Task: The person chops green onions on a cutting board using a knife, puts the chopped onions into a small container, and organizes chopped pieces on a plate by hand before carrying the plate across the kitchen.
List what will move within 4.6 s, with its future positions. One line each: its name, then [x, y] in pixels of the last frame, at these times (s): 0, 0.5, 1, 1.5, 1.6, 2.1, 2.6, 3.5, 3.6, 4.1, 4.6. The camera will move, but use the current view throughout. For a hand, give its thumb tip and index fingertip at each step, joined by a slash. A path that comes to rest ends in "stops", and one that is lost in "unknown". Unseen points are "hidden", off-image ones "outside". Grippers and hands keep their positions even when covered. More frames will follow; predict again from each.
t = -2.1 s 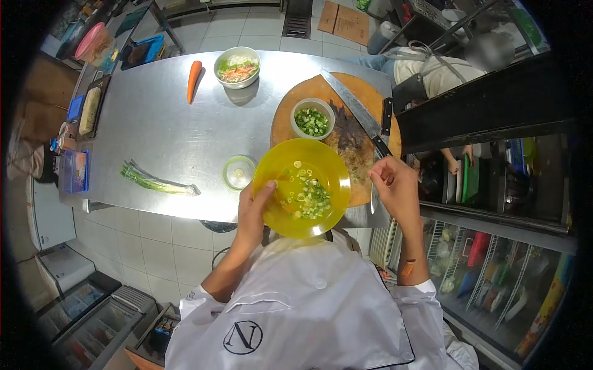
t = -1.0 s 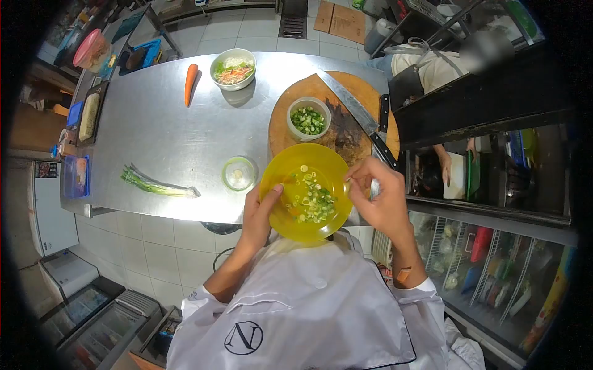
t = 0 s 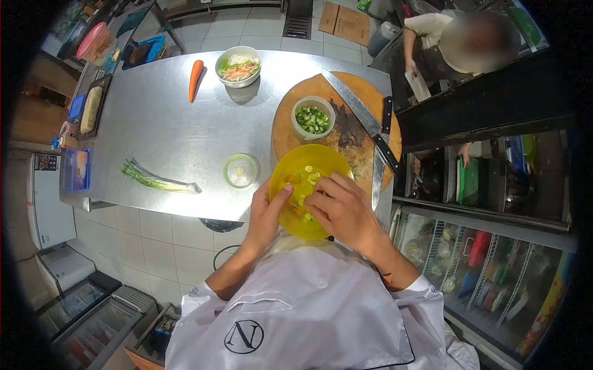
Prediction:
yellow plastic plate: [310, 190] [299, 185] [304, 183] [319, 180] [315, 176] [302, 116] [299, 78] [293, 81] [300, 86] [241, 109] [259, 203]
chopped green onion pieces: [309, 192] [308, 191] [313, 190] [310, 186] [310, 177] [308, 129] [306, 104] [313, 121] stops
left hand: [288, 183]/[295, 176] [269, 177]/[278, 171] [274, 177]/[284, 172] [276, 168]/[295, 167] [271, 164]/[291, 166] [265, 103]/[285, 107] [269, 68]/[280, 73] [271, 82]/[269, 71] [277, 86]/[276, 75] [203, 113]/[216, 108] [236, 185]/[243, 191]
right hand: [315, 207]/[315, 203] [372, 171]/[374, 168] [343, 197]/[340, 176] [302, 180]/[305, 159] [289, 192]/[292, 177] [295, 128]/[308, 100] [298, 95]/[304, 85] [316, 113]/[315, 101] [321, 108]/[317, 98] [368, 158]/[365, 146] [351, 178]/[350, 159]

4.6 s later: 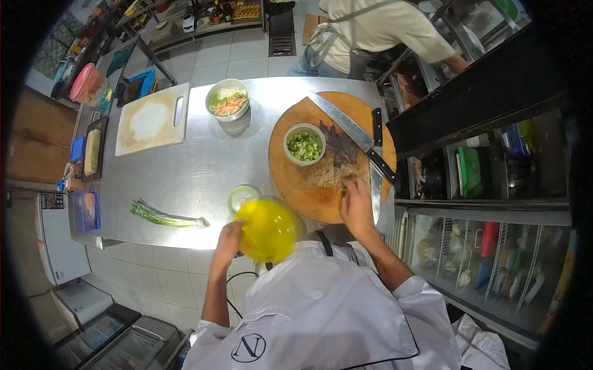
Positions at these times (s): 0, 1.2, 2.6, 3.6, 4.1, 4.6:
yellow plastic plate: [265, 230] [262, 258] [185, 286] [232, 202] stops
small round plastic container: [304, 144] [304, 144] [304, 144] [301, 154] [294, 149] [235, 257]
clear green-rimmed lid: [244, 199] [244, 199] [242, 207] [301, 146] [297, 141] [227, 269]
left hand: [241, 217]/[248, 221] [240, 258]/[246, 252] [172, 290]/[179, 289] [221, 217]/[215, 210] [218, 242]/[211, 235] [208, 239]/[235, 238]
right hand: [349, 196]/[345, 178] [303, 237]/[299, 235] [245, 220]/[234, 190] [292, 169]/[311, 128] [282, 161]/[301, 113] [224, 298]/[199, 258]

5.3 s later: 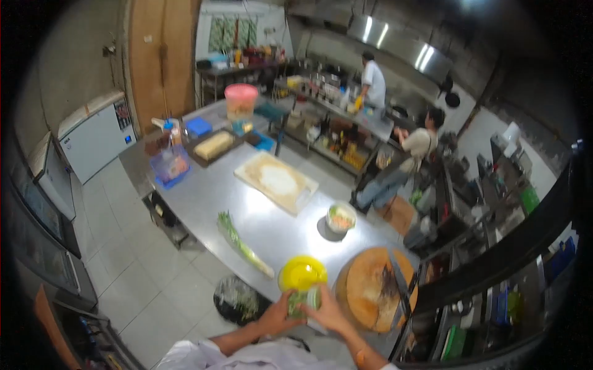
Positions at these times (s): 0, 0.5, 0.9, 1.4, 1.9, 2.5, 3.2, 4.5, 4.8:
small round plastic container: [301, 304] [310, 276] stops
clear green-rimmed lid: [313, 298] [312, 274] stops
wrapped green onion stalks: [244, 248] [244, 248] [244, 247] [232, 238] [286, 326] [331, 345] [375, 335] outside outside
glass refrigerator door: outside outside outside outside outside outside [439, 369] hidden hidden
left hand: [305, 317]/[293, 289] [267, 294]/[263, 282] [252, 242]/[231, 238] [238, 225]/[235, 229] [301, 328]/[294, 328] [355, 350]/[344, 347] [393, 342]/[389, 334] [404, 368]/[403, 366] [404, 364]/[400, 361]
right hand: [300, 302]/[315, 281] [303, 283]/[319, 258] [324, 320]/[333, 310] outside [476, 364]/[479, 369] [487, 359]/[489, 365] outside outside outside

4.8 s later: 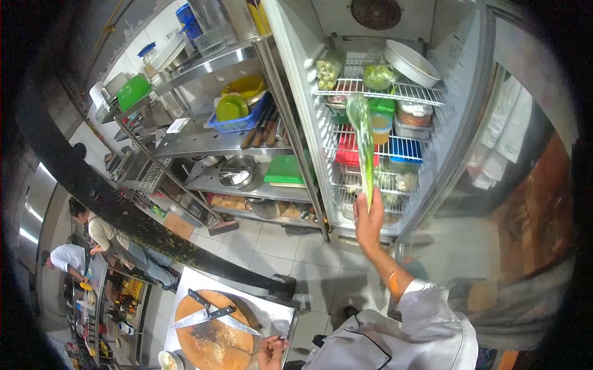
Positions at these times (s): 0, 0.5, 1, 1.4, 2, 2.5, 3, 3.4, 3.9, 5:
wrapped green onion stalks: [366, 153] [355, 84] [355, 84] hidden hidden hidden hidden hidden hidden hidden
glass refrigerator door: [500, 199] [500, 199] [466, 229] [438, 234] [337, 246] [322, 244] hidden hidden hidden hidden
left hand: [279, 342]/[280, 338] [281, 343]/[281, 337] [276, 358]/[274, 352] [266, 369]/[263, 363] outside outside outside outside unknown
right hand: [360, 191]/[360, 185] [350, 174]/[354, 174] [379, 315]/[382, 319] [365, 302]/[365, 306] [333, 303]/[336, 303] [304, 363]/[306, 361] outside outside unknown

